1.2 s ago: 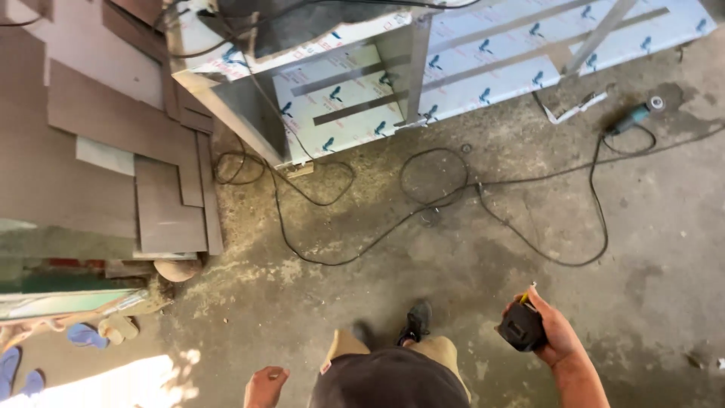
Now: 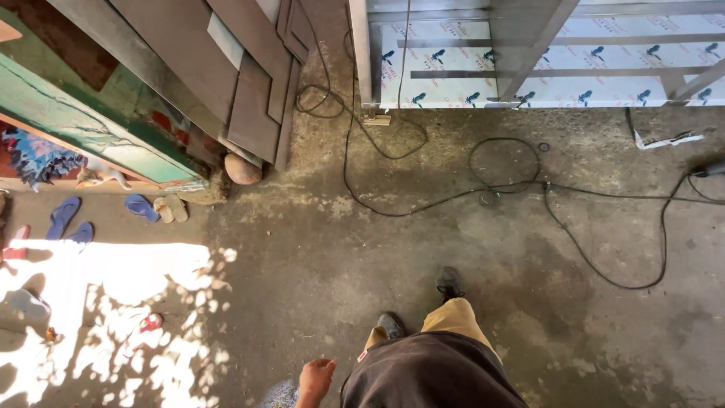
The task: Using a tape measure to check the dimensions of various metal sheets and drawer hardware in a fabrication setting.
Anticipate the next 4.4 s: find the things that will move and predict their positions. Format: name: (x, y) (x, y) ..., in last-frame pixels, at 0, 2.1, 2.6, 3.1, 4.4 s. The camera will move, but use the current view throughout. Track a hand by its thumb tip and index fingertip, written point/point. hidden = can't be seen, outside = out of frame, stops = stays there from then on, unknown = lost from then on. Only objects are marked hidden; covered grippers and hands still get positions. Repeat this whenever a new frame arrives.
left hand: (334, 359)/(332, 363) (334, 351)/(332, 354) (331, 354)/(328, 356) (330, 356)/(326, 359) (330, 342)/(327, 346)

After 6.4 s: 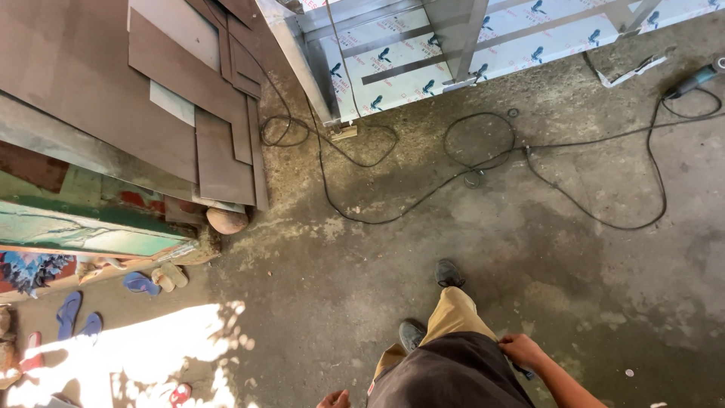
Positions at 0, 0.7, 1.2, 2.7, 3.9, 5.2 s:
left hand: (349, 384)/(343, 389) (355, 394)/(349, 400) (357, 396)/(354, 401) (356, 393)/(352, 399) (357, 396)/(355, 401) (353, 402)/(353, 401)

